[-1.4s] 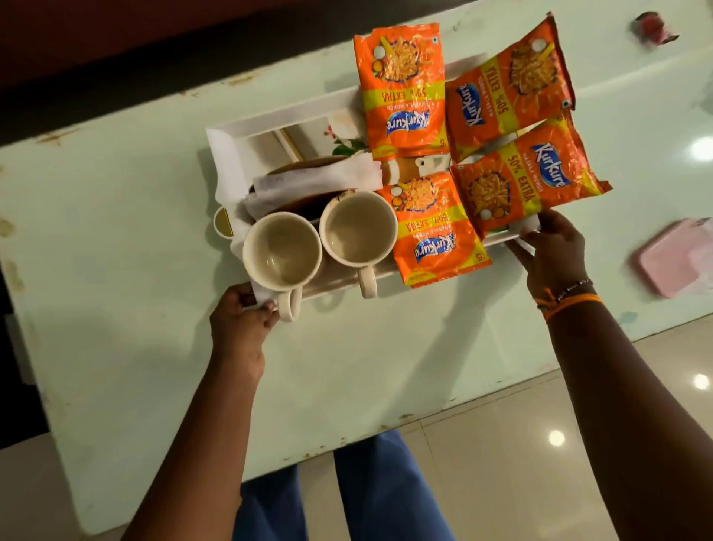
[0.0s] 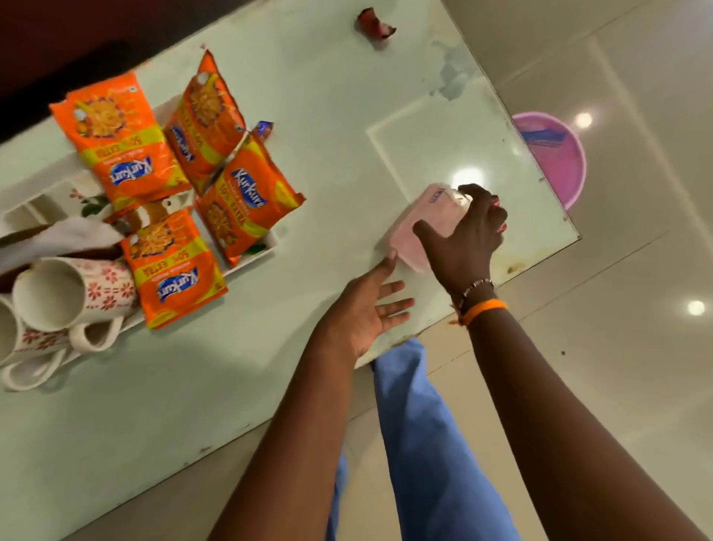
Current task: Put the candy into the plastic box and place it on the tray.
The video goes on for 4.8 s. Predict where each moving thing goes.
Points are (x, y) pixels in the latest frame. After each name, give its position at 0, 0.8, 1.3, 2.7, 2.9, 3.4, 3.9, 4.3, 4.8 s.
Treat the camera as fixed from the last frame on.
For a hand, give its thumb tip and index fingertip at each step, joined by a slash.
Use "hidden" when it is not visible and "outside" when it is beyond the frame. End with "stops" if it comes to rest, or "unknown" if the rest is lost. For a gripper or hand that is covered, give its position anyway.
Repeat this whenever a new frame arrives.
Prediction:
clear plastic box: (443, 218) (391, 222) (332, 263) (361, 146) (368, 152) (391, 190) (327, 274) (265, 329) (226, 340)
pink plastic lid: (421, 232) (402, 186) (376, 180) (376, 180) (376, 180) (376, 180) (376, 180) (360, 192) (290, 301)
blue and gold wrapped candy: (263, 129) (263, 129) (263, 129) (357, 156) (363, 157) (379, 189) hidden hidden hidden
red wrapped candy: (374, 26) (374, 26) (374, 26) (384, 72) (367, 160) (403, 190) (342, 264) (288, 314) hidden
red wrapped candy: hidden hidden hidden (470, 135) (470, 135) (483, 193) (292, 291) (217, 363) hidden
left hand: (400, 257)/(404, 267) (413, 255)/(353, 192) (369, 289)/(308, 247) (395, 175)/(335, 133) (405, 174)/(344, 134) (412, 228)/(370, 159) (347, 313)/(296, 238) (293, 358)/(233, 309) (255, 364)/(208, 304)
right hand: (415, 224)/(456, 193) (416, 179)/(414, 182) (308, 143)/(279, 106) (385, 85)/(374, 81) (397, 142)/(381, 136) (479, 204)/(483, 194) (390, 195)/(391, 182) (360, 228)/(386, 190) (301, 340)/(271, 265)

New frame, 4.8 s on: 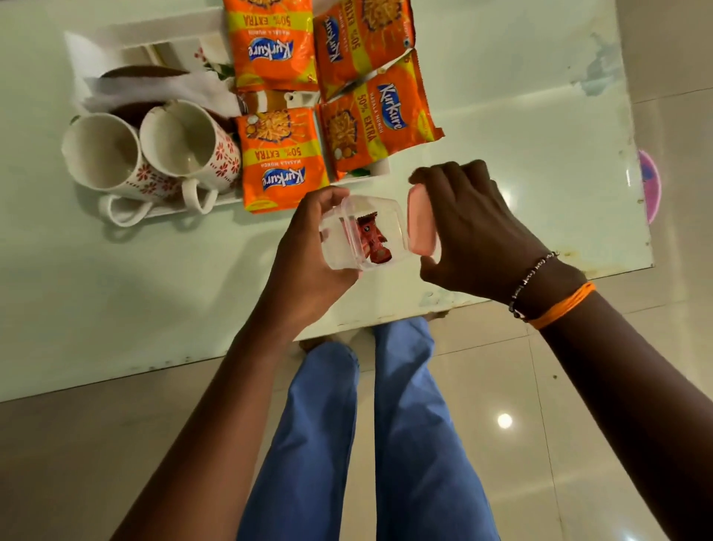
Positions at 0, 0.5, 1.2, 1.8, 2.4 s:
clear plastic box: (363, 232) (313, 236) (251, 232) (216, 191) (120, 4)
pink plastic lid: (421, 220) (350, 228) (264, 229) (217, 189) (124, 3)
left hand: (368, 268)/(350, 194) (333, 278)/(305, 187) (211, 216)/(238, 203) (129, 153)/(185, 158) (47, 0)/outside
right hand: (421, 259)/(416, 180) (331, 276)/(325, 183) (249, 282)/(248, 184) (247, 125)/(244, 175) outside

